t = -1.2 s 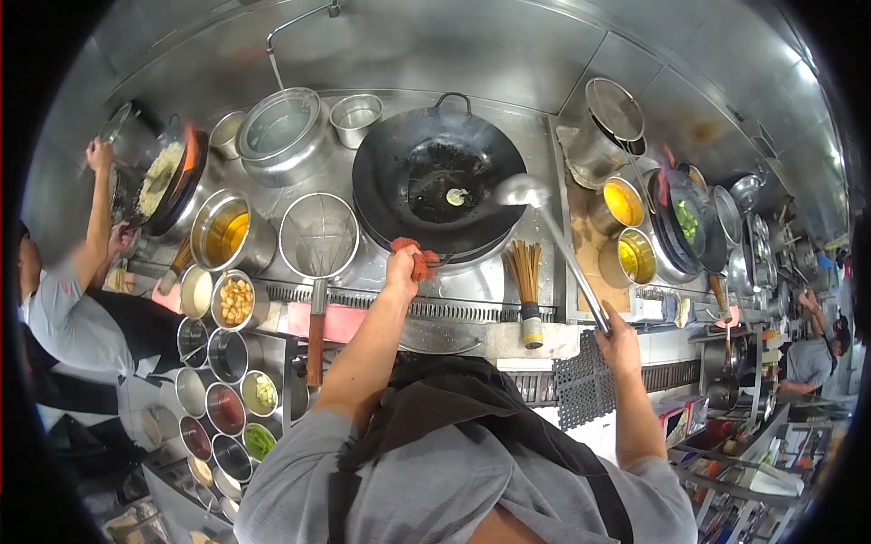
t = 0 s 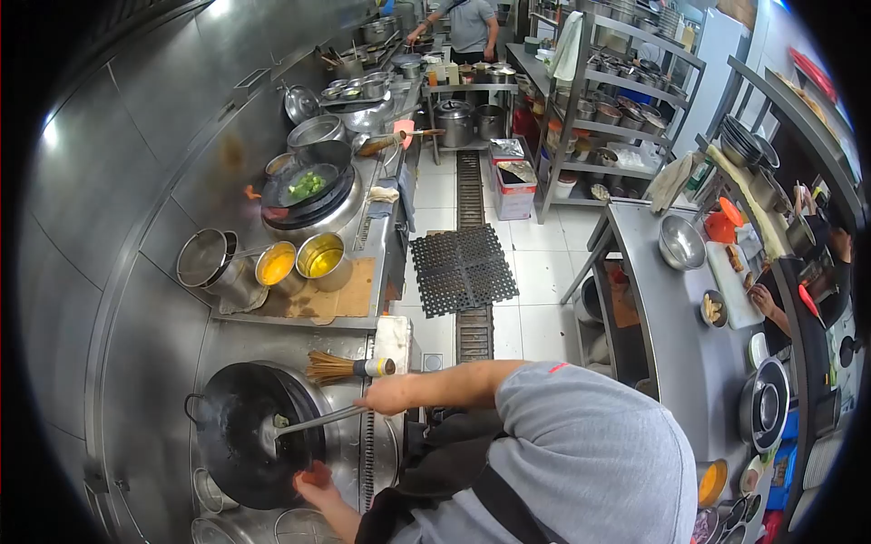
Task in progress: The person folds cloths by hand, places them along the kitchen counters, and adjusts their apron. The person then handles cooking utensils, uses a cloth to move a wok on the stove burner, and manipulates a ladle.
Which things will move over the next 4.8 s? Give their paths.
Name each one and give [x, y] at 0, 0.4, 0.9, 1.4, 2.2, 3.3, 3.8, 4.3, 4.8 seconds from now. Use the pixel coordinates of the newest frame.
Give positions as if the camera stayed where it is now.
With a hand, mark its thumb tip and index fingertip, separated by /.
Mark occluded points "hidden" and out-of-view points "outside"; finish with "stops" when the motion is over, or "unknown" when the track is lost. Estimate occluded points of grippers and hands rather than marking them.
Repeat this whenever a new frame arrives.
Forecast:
black wok: [252, 435] [253, 437] [252, 435] [250, 436] [255, 442] [275, 490] [235, 492] [262, 465] [253, 446]
long steel ladle: [316, 422] [277, 419] [320, 417] [338, 429] [349, 436] [285, 425] [254, 449] [302, 387] [230, 397]
red-orange cloth: [314, 476] [317, 475] [316, 475] [311, 482] [313, 483] outside [354, 539] [326, 508] [307, 479]
small pale food piece: [280, 422] [275, 423] [301, 490] outside stops
left hand: [299, 472]/[300, 466] [301, 476]/[298, 473] [299, 472]/[308, 477] [295, 477]/[296, 475] [298, 480]/[301, 486] outside/[359, 538] [348, 538]/[336, 521] [321, 505]/[314, 502] [300, 475]/[295, 475]
right hand: [380, 407]/[364, 403] [337, 423]/[332, 418] [404, 414]/[391, 407] [431, 427]/[412, 418] [436, 432]/[424, 421] [389, 397]/[358, 397] [347, 418]/[309, 427] [414, 386]/[399, 378] [315, 406]/[304, 399]

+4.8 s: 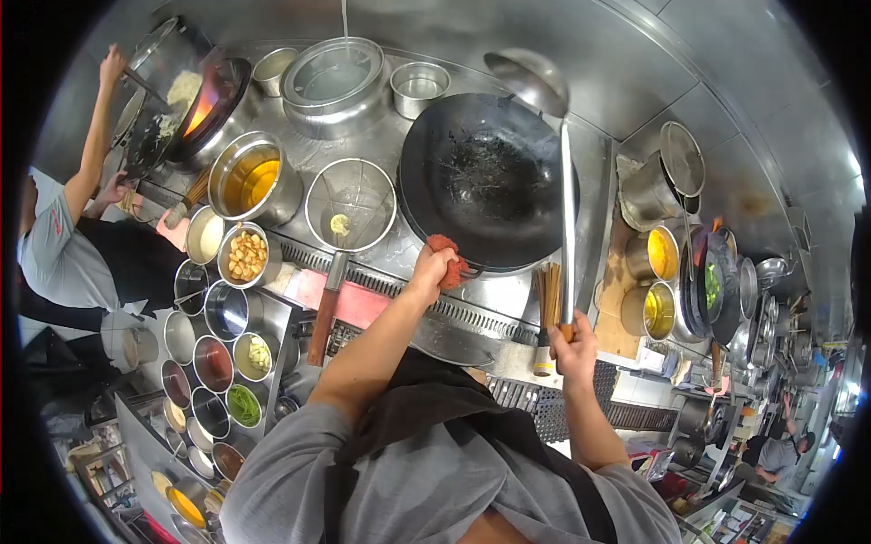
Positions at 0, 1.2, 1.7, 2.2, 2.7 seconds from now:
black wok: [487, 181] [457, 85] stops
long steel ladle: [566, 190] [589, 319] [586, 303] [575, 313] [575, 313]
red-orange cloth: [448, 261] [406, 140] [404, 139] [369, 300] [371, 299]
flaming lighting rod: hidden [696, 193] [696, 193] [696, 193] [690, 219]
left hand: [455, 257]/[454, 245] [409, 126]/[412, 124] [401, 104]/[413, 130] [382, 304]/[366, 274] [382, 306]/[346, 276]
right hand: [550, 329]/[558, 312] [549, 405]/[557, 399] [571, 379]/[582, 369] [575, 393]/[580, 389] [693, 270]/[694, 266]

